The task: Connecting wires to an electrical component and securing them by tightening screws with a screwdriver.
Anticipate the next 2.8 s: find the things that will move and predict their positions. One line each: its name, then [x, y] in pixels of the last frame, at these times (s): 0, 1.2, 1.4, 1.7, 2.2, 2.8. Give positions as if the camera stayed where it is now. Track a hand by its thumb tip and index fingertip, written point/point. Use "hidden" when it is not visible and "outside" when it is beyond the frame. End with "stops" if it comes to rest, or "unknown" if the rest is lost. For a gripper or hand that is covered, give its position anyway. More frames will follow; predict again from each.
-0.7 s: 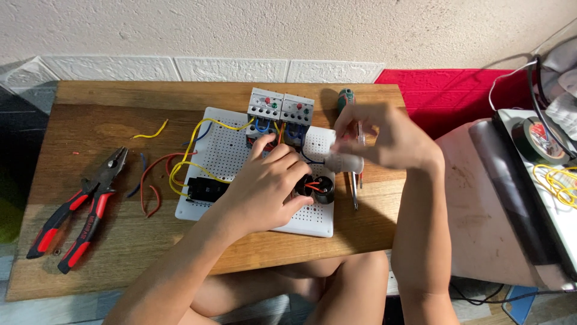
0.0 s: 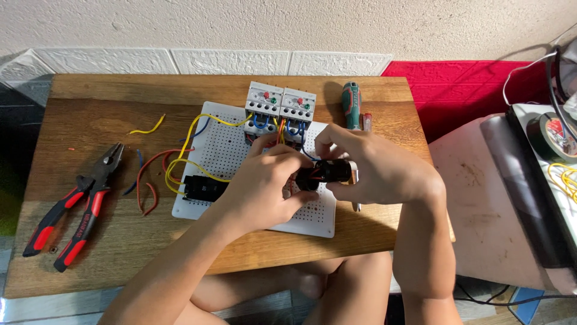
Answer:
left hand: [314, 198]/[308, 167] [332, 185]/[318, 158] [333, 184]/[318, 159] [330, 186]/[316, 161] [325, 185]/[320, 152] [327, 188]/[318, 141]
right hand: [332, 190]/[325, 154] [329, 185]/[328, 157] [330, 181]/[332, 153] [330, 178]/[332, 152] [329, 181]/[327, 153] [323, 173]/[324, 151]

